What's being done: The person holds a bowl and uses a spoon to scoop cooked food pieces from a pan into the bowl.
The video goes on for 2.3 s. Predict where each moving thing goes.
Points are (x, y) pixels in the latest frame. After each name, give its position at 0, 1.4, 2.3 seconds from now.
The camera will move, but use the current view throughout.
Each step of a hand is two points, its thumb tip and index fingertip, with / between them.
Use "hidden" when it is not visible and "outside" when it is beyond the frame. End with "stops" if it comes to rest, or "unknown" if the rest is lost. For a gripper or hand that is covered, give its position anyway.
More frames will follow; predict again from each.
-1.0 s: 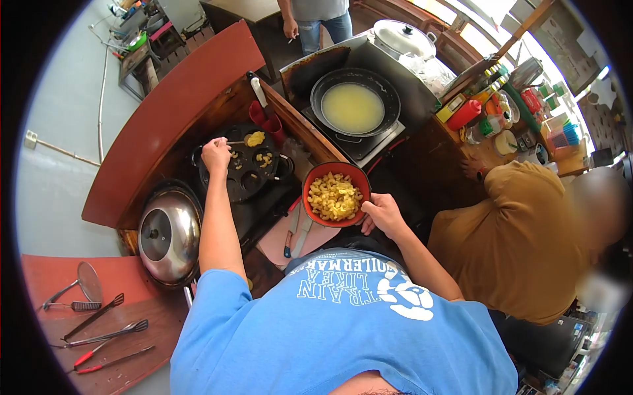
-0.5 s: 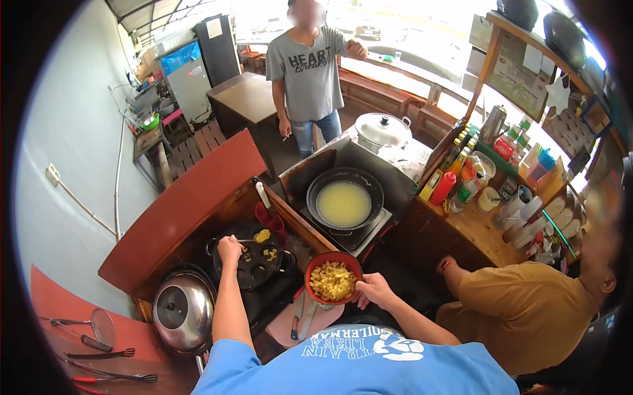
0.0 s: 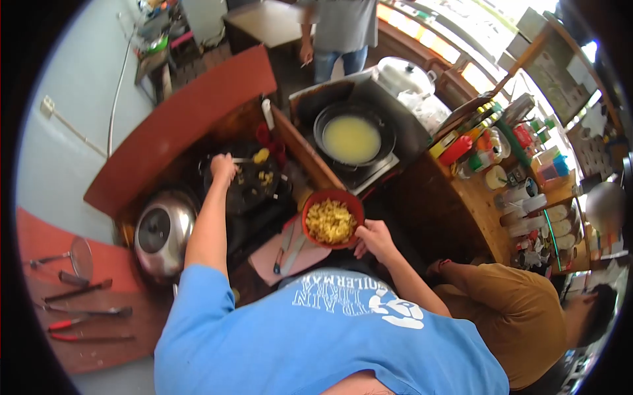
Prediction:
red bowl of food: (332, 219) (301, 203) (293, 197)
metal spoon: (244, 160) (230, 161) (229, 182)
round yellow cooked egg piece: (261, 155) (251, 147) (286, 191)
left hand: (230, 150)/(233, 162) (205, 161)/(212, 171) (216, 195)/(217, 195)
right hand: (357, 229)/(351, 231) (327, 208)/(324, 214) (318, 202)/(314, 208)

